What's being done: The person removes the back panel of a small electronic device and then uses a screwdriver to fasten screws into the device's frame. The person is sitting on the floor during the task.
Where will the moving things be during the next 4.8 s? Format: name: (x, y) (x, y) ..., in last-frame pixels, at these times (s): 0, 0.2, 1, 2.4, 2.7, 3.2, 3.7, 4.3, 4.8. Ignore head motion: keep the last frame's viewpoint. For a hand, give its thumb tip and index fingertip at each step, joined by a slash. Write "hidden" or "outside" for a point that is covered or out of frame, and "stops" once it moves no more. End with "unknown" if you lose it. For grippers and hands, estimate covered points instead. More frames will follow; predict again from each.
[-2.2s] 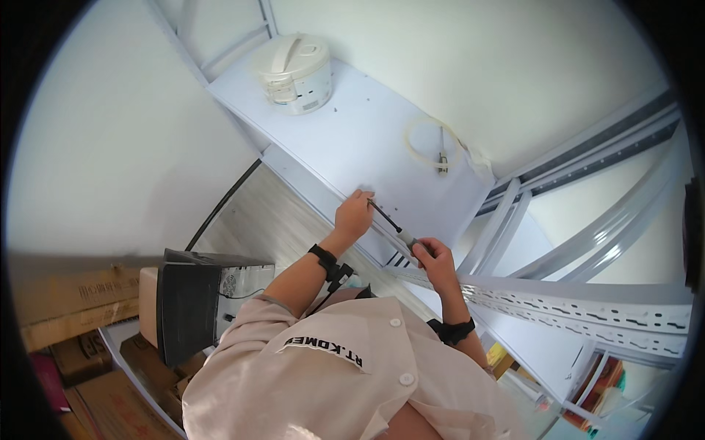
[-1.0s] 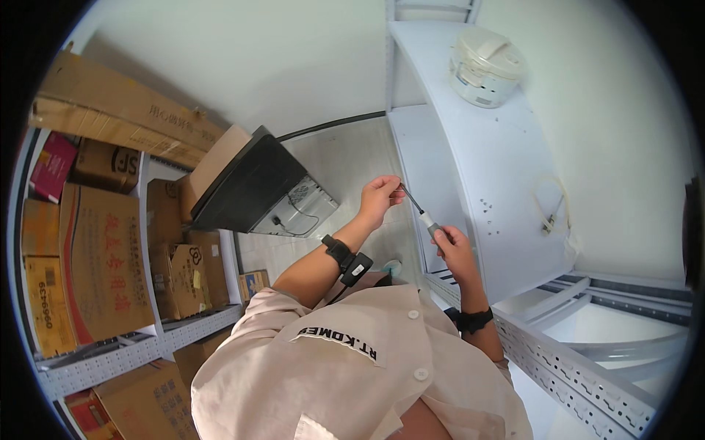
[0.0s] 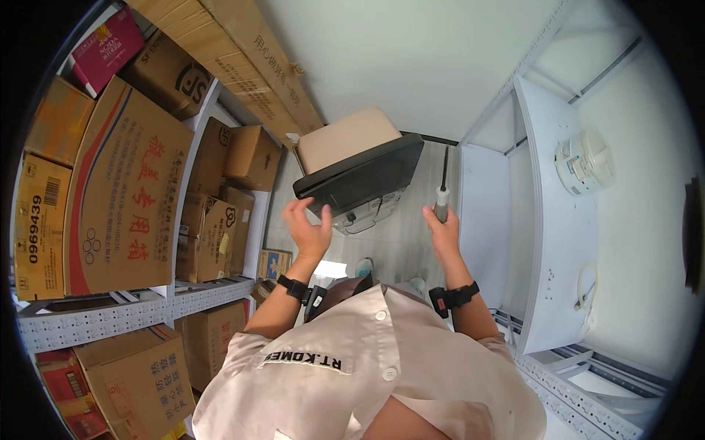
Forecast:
gray-handled screwdriver: (442, 199) (447, 179) (438, 151) (438, 150) (446, 160) (475, 201) (517, 247) (534, 301) (552, 321)
black plastic back panel: (363, 181) (363, 181) (362, 183) (367, 202) (381, 215) (412, 225) (449, 231) (507, 240) (551, 278)
left hand: (322, 206)/(311, 199) (310, 208)/(294, 200) (313, 199)/(297, 200) (313, 219)/(312, 214) (318, 231)/(318, 225) (347, 229)/(350, 224) (387, 233)/(390, 224) (464, 210)/(465, 191) (531, 242)/(534, 220)
right hand: (426, 212)/(428, 208) (426, 188)/(427, 174) (420, 162)/(424, 149) (424, 161)/(425, 150) (433, 172)/(434, 165) (465, 211)/(464, 212) (496, 260)/(499, 247) (522, 300)/(535, 296) (542, 326)/(551, 325)

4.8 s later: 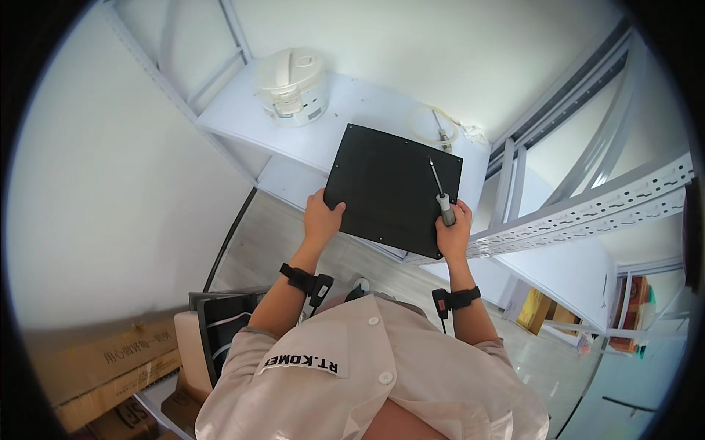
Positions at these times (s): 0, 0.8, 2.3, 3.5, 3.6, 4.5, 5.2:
gray-handled screwdriver: (444, 203) (436, 191) (307, 270) (302, 295) (302, 295) (302, 302) (295, 296)
black plastic back panel: (394, 189) (401, 175) (380, 178) stops
left hand: (343, 206)/(323, 190) (365, 188)/(341, 169) (274, 266)/(272, 264) (276, 295)/(273, 291) (279, 295)/(276, 291) (279, 297)/(275, 291) (271, 295)/(269, 288)
right hand: (443, 219)/(447, 206) (437, 205)/(442, 194) (317, 278)/(312, 265) (314, 298)/(310, 286) (315, 298)/(314, 286) (318, 311)/(325, 296) (311, 305)/(314, 290)

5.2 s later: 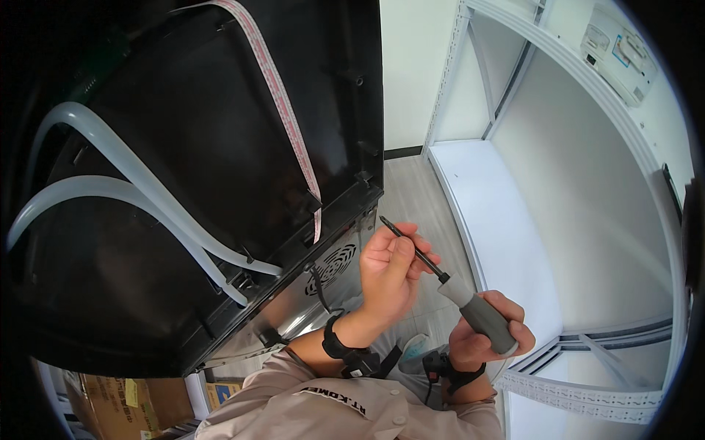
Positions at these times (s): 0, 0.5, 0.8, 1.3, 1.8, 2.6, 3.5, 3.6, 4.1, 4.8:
gray-handled screwdriver: (459, 294) (445, 289) (449, 287) (448, 278) (453, 276) (455, 273) (459, 269) (460, 270) (457, 271) (462, 275)
left hand: (401, 241)/(410, 224) (394, 230)/(393, 201) (396, 230)/(389, 197) (397, 235)/(404, 226) (406, 238)/(405, 210) (407, 237)/(388, 194) (408, 231)/(393, 191) (408, 231)/(393, 191) (394, 221)/(392, 195) (386, 224)/(386, 194)
right hand: (480, 347)/(519, 320) (447, 334)/(492, 324) (454, 327)/(498, 316) (462, 323)/(490, 307) (471, 316)/(501, 292) (478, 310)/(507, 289) (484, 299)/(504, 285) (482, 302)/(505, 286) (474, 306)/(509, 281) (480, 312)/(517, 291)

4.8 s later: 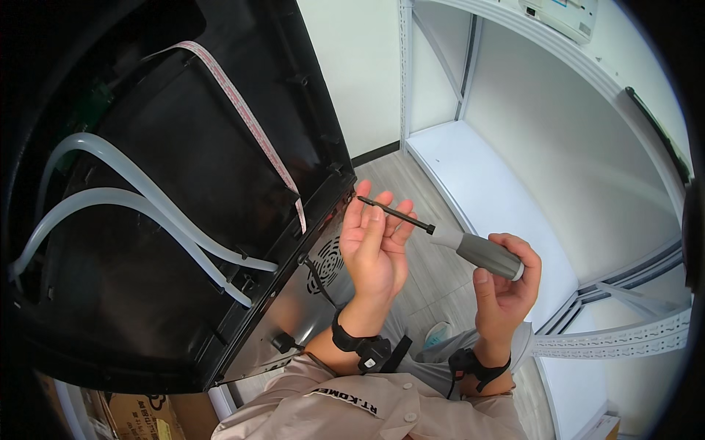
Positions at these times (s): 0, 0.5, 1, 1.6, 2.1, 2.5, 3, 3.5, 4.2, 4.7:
gray-handled screwdriver: (452, 239) (449, 239) (464, 251) (466, 248) (442, 248) (439, 244) (440, 243) (438, 243) (435, 249) (424, 257)
left hand: (370, 209)/(365, 183) (352, 196)/(367, 184) (361, 208)/(374, 189) (363, 217)/(383, 208) (355, 209)/(373, 194) (352, 205)/(366, 189) (355, 205)/(368, 195) (365, 208)/(371, 197) (364, 215)/(371, 197) (364, 217)/(379, 214)
right hand: (479, 270)/(509, 241) (477, 270)/(503, 249) (496, 275)/(521, 252) (494, 280)/(523, 260) (472, 279)/(502, 258) (469, 276)/(496, 255) (466, 278)/(489, 247) (464, 272)/(496, 237) (466, 290)/(489, 262) (442, 307)/(482, 272)

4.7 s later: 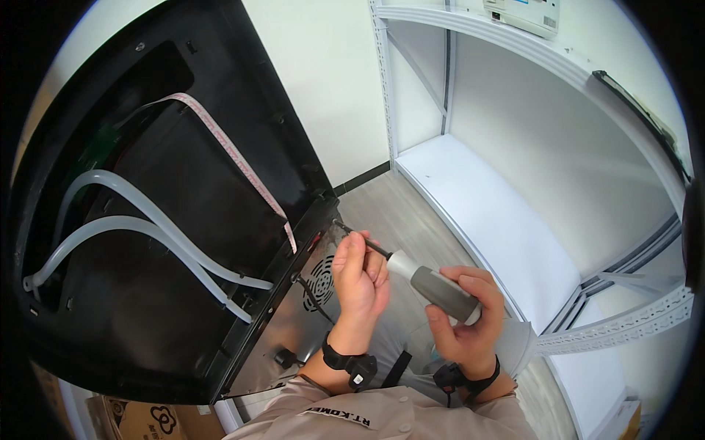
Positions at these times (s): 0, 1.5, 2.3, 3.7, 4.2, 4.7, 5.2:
gray-handled screwdriver: (407, 267) (425, 263) (453, 277) (371, 352) (370, 350) (359, 362) (365, 358)
left hand: (350, 236)/(364, 233) (335, 226)/(345, 217) (369, 257)/(378, 255) (281, 315)/(312, 320) stops
right hand: (427, 311)/(461, 275) (456, 286)/(480, 256) (488, 300)/(514, 279) (403, 380)/(442, 360) (414, 380)/(443, 348) (396, 394)/(390, 392) (399, 391)/(417, 361)

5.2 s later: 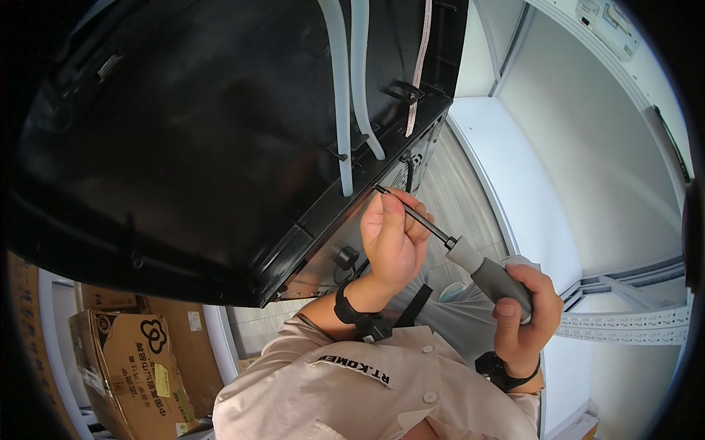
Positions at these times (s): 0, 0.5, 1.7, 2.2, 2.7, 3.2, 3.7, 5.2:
gray-handled screwdriver: (467, 256) (464, 256) (467, 253) (468, 254) (493, 253) (489, 253) (483, 250) (495, 264)
left hand: (380, 198)/(410, 208) (383, 198)/(409, 209) (386, 202)/(411, 203) (383, 203)/(412, 191) (362, 191)/(382, 174) (364, 190)/(377, 180) (362, 191)/(376, 179) (369, 192)/(392, 175)
right hand: (487, 301)/(513, 269) (480, 306)/(517, 268) (485, 296)/(524, 266) (491, 293)/(521, 273) (508, 294)/(541, 283) (505, 292)/(536, 282) (501, 289)/(530, 279) (506, 298)/(541, 284)

